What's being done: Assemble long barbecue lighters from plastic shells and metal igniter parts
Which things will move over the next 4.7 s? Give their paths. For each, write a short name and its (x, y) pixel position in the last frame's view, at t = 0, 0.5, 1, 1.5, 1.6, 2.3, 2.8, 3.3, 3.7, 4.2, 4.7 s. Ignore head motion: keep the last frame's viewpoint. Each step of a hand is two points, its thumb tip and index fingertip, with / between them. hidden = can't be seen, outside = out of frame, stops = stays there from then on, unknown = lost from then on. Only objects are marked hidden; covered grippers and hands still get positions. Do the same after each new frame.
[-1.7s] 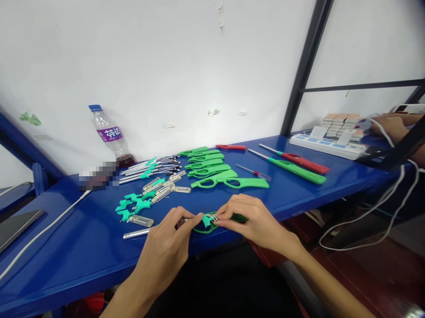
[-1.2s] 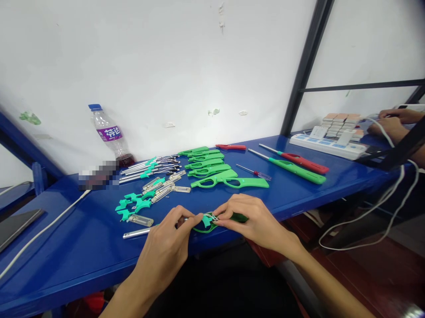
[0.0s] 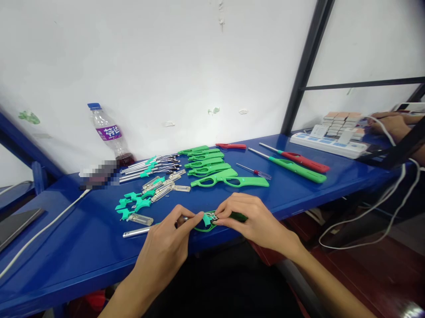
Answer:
left hand: (186, 222)/(205, 214) (201, 224)/(207, 214) (202, 219)/(204, 217) (200, 218)/(204, 214) (201, 217)/(205, 213) (205, 220)/(208, 212) (206, 220)/(208, 212) (201, 218)/(207, 216) (202, 222)/(211, 212) (187, 227)/(195, 210) (183, 228)/(195, 211)
right hand: (215, 225)/(221, 225) (218, 221)/(220, 221) (219, 218)/(222, 219) (220, 215)/(222, 217) (220, 214)/(222, 216) (220, 214)/(221, 216) (220, 216)/(221, 215) (221, 219)/(222, 221) (221, 217)/(221, 221) (253, 181)/(251, 177) (249, 187)/(249, 183)

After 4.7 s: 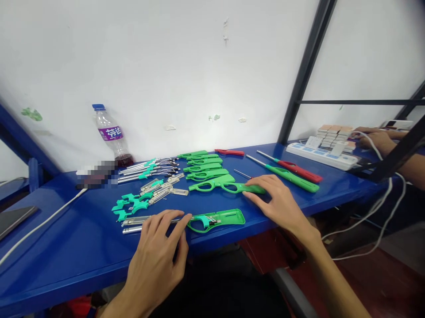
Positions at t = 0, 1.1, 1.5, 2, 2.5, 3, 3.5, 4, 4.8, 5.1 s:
clear lighter fuel tank: (179, 192) (176, 192) (184, 179) (188, 165) (175, 179) (167, 178) (161, 185) (162, 185) (162, 187) (163, 191)
left hand: (179, 232)/(192, 216) (129, 205)/(131, 210) (128, 208)/(128, 212) (129, 198)/(129, 202) (149, 178)/(153, 180) (153, 178)/(155, 176) (151, 177)/(152, 177) (152, 179)/(154, 179) (141, 183)/(151, 186) (140, 186)/(147, 188)
right hand: (246, 194)/(246, 190) (185, 191)/(176, 193) (201, 179)/(180, 175) (195, 171)/(184, 159) (176, 183)/(169, 178) (171, 182)/(162, 178) (160, 194)/(159, 189) (163, 194)/(165, 190) (162, 197)/(163, 189) (161, 204)/(163, 196)

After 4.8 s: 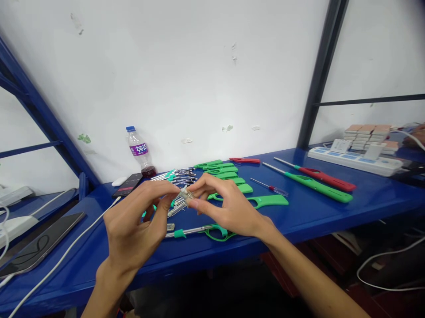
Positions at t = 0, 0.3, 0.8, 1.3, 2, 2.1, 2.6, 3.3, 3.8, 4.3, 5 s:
clear lighter fuel tank: (187, 195) (187, 199) (191, 198) (210, 190) (234, 206) (235, 210) (237, 221) (234, 231) (234, 229) (233, 224) (232, 223)
left hand: (170, 192)/(179, 195) (169, 194)/(175, 197) (173, 195)/(179, 203) (190, 195)/(190, 192) (200, 222)/(208, 224) (199, 223)/(206, 225) (199, 223)/(205, 232) (195, 223)/(203, 232) stops
right hand: (187, 205)/(187, 198) (187, 211)/(188, 204) (190, 215)/(195, 207) (213, 197)/(204, 190) (228, 218)/(227, 215) (230, 220)/(226, 220) (233, 223)/(227, 227) (238, 222)/(232, 227) (233, 221)/(229, 224) (228, 220)/(226, 219) (231, 215)/(225, 216)

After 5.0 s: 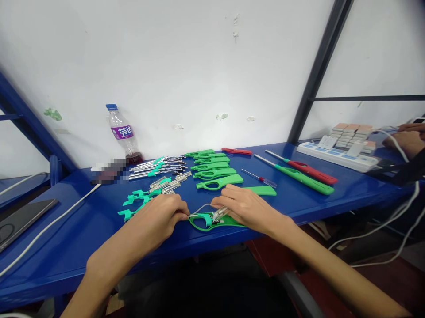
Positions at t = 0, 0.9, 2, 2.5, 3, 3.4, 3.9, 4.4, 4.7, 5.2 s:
clear lighter fuel tank: (220, 213) (229, 199) stops
left hand: (180, 212)/(187, 222) (210, 201)/(215, 201) (212, 202)/(218, 203) (212, 202)/(218, 204) (212, 202)/(218, 203) (212, 202)/(218, 204) (212, 202)/(216, 203) (213, 202)/(216, 204) (214, 203)/(218, 204) (211, 201)/(214, 203)
right hand: (220, 205)/(214, 206) (227, 204)/(223, 193) (226, 197)/(226, 200) stops

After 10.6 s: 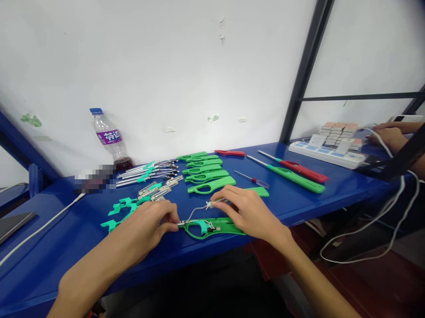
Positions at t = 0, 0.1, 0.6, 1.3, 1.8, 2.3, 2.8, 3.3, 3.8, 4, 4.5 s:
open green lighter shell with metal tube and teal trigger: (200, 226) (201, 226) (200, 227) (195, 221) (192, 222) (193, 224) (195, 224) (195, 224) (200, 228) stops
green plastic shell half: (253, 191) (253, 191) (253, 191) (253, 191) (253, 191) (253, 191) (253, 191) (253, 191) (253, 191) (253, 191) (234, 192)
clear lighter fuel tank: (218, 202) (218, 202) (217, 203) (220, 203) (220, 212) (221, 212) (222, 216) stops
left hand: (173, 221)/(175, 227) (173, 221)/(174, 227) (173, 225)/(172, 228) (170, 223)/(168, 226) (178, 220)/(177, 213) (183, 218)/(186, 224) (184, 217)/(190, 225) (190, 220)/(200, 218) (201, 231)/(206, 229) stops
right hand: (214, 203)/(211, 204) (214, 203)/(211, 203) (214, 203)/(211, 203) (212, 209)/(211, 206) (211, 220)/(212, 216) (211, 221)/(214, 216) (216, 223)/(212, 218) (216, 223)/(212, 219) (217, 220)/(213, 219) (217, 221)/(213, 219) (231, 200)/(227, 205)

